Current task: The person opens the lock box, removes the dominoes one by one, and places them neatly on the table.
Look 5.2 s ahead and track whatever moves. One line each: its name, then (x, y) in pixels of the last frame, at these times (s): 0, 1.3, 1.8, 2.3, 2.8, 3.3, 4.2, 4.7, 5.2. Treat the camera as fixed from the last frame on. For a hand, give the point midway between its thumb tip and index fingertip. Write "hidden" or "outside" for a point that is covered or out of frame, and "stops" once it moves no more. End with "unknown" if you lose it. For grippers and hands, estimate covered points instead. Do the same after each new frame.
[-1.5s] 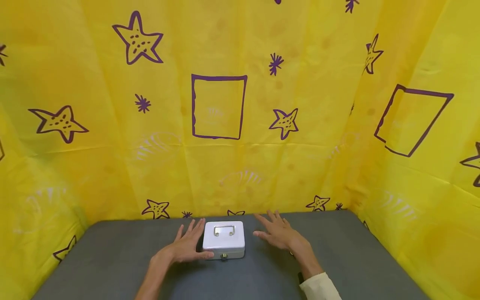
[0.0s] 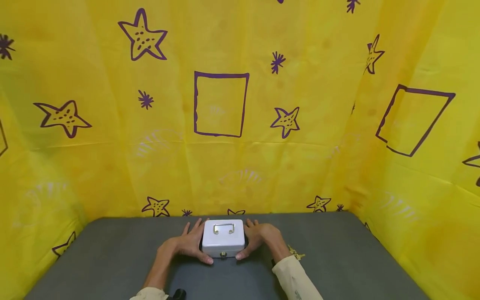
right hand: (236, 242) (236, 241) (235, 237) (237, 235) (248, 232) (281, 238) (296, 246) (297, 247) (292, 251)

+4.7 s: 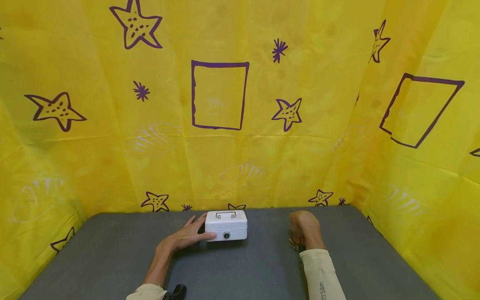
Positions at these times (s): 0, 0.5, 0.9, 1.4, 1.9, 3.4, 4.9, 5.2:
small keys on a ring: (295, 247) (295, 247) (295, 247) hidden hidden (292, 244) (236, 241) (232, 240)
right hand: (298, 242) (294, 246) (292, 246) (292, 248) (294, 249) (290, 236) (233, 242) (230, 243)

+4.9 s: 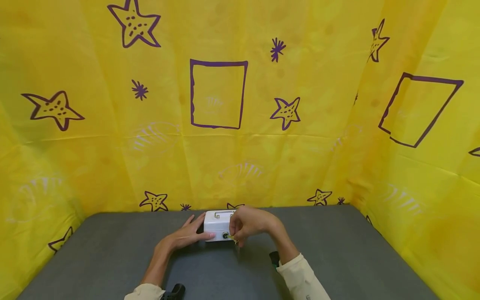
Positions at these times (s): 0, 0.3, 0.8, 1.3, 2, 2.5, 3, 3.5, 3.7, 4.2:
small keys on a ring: (234, 240) (231, 240) (230, 239) (229, 239) (224, 245) (225, 245) (225, 242) (226, 239) (226, 240) (225, 243)
right hand: (231, 241) (229, 242) (228, 240) (228, 242) (218, 246) (219, 245) (223, 244) (226, 246) (225, 245) (226, 240)

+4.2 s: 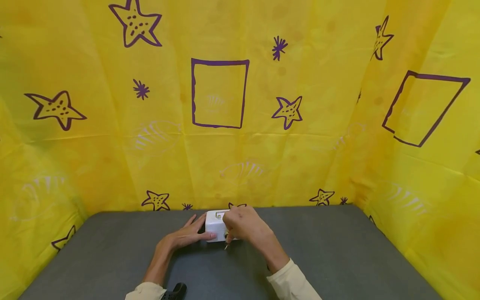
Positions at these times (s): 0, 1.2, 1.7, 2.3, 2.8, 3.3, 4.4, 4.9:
small keys on a ring: (227, 243) (227, 244) (225, 242) (225, 247) (224, 256) stops
right hand: (228, 240) (225, 241) (229, 245) (235, 250) (238, 236) (235, 230) (233, 237) (233, 235)

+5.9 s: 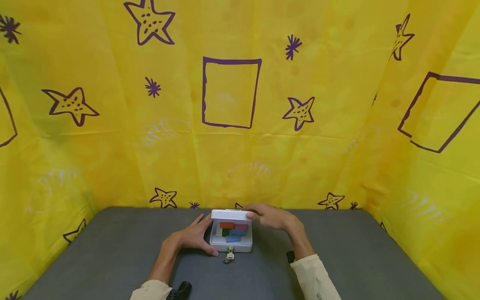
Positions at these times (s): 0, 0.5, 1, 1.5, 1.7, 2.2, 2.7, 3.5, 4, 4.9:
light blue domino: (233, 239) (233, 239) (233, 239) (233, 239) (233, 239) (233, 239) (233, 239) (231, 240) (234, 233) (271, 220)
right hand: (241, 214) (243, 205) (247, 203) (253, 205) (254, 221) (234, 230) (231, 242) (231, 245) (234, 237) (267, 226)

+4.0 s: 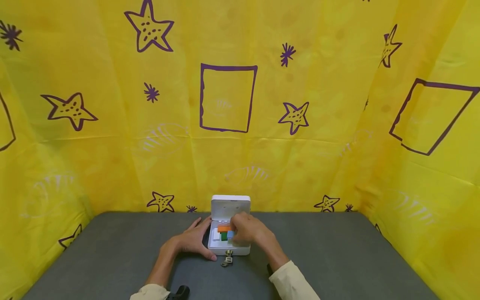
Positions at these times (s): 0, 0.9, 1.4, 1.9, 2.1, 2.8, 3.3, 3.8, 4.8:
light blue domino: (231, 236) (268, 222) (283, 238) stops
right hand: (232, 239) (264, 228) (278, 238) (276, 242) (276, 243) (277, 243) (274, 236) (261, 229) (234, 237)

